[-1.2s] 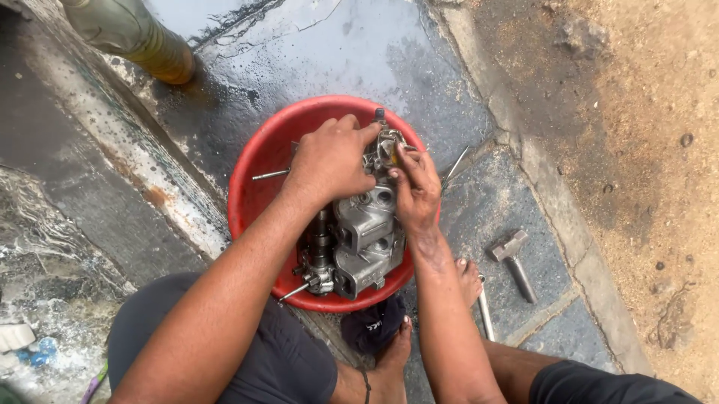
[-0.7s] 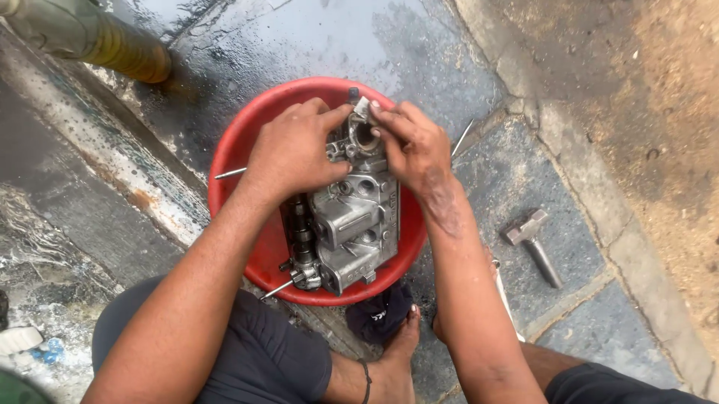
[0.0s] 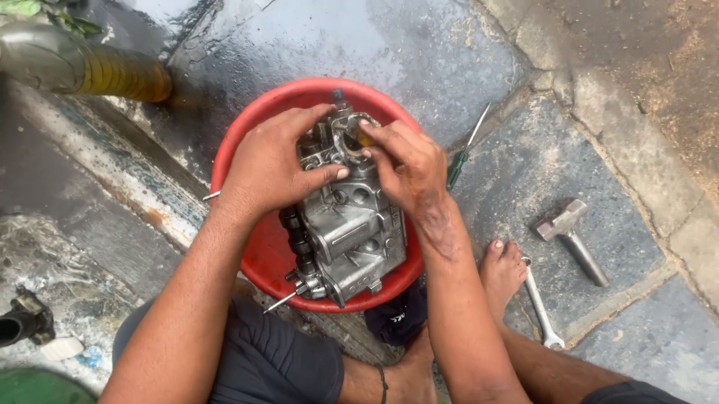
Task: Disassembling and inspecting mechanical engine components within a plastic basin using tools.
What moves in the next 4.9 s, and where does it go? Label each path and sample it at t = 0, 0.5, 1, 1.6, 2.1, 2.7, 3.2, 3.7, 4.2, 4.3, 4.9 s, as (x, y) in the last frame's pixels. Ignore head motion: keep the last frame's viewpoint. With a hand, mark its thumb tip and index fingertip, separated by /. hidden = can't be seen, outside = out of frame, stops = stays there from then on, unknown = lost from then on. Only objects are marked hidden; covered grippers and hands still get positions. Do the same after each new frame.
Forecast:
metal engine cylinder head: (340, 215) (352, 212) (340, 217) (319, 241) (334, 224) (328, 226) (331, 230) (353, 216) (316, 238) (314, 241) (326, 236)
yellow utility knife: (364, 137) (376, 124) (325, 158) (204, 389) (443, 279) (418, 301) (417, 306) (427, 295) (421, 301) (423, 297) (427, 287)
left hand: (343, 174)/(329, 102) (321, 204)/(332, 130) (313, 205)/(324, 123) (282, 174)/(285, 147) (308, 177)/(306, 137) (317, 179)/(320, 140) (327, 156)/(312, 120) (336, 104)/(306, 85) (306, 168)/(302, 128) (302, 179)/(304, 143) (288, 182)/(278, 139)
right hand: (371, 146)/(365, 120) (391, 134)/(390, 106) (401, 143)/(396, 120) (391, 220)/(381, 191) (471, 240)/(480, 226) (451, 262)/(458, 245) (456, 270)/(455, 254) (469, 258)/(476, 243) (453, 265)/(455, 252) (451, 261)/(452, 251) (438, 263)/(446, 253)

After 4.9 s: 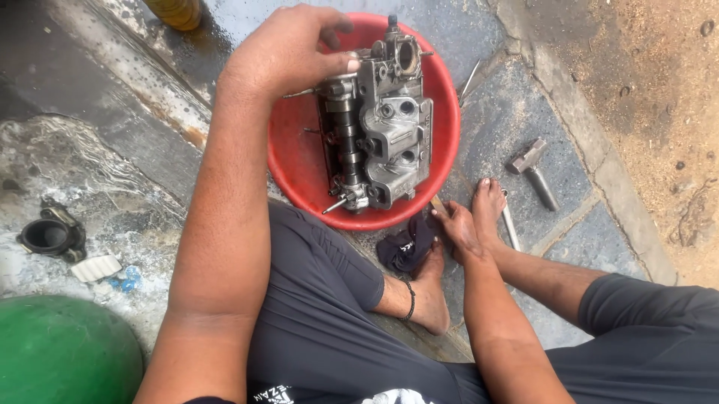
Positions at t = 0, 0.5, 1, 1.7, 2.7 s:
metal engine cylinder head: (376, 126) (380, 122) (373, 127) (370, 134) (369, 139)
left hand: (353, 64)/(344, 28) (349, 63)/(342, 24) (365, 53)/(354, 36) (374, 74)/(362, 49) (368, 84)/(358, 57)
right hand: (434, 213)/(440, 206) (436, 216)/(440, 212) (462, 180)/(461, 185) (384, 31)/(382, 37) (383, 30)/(374, 31)

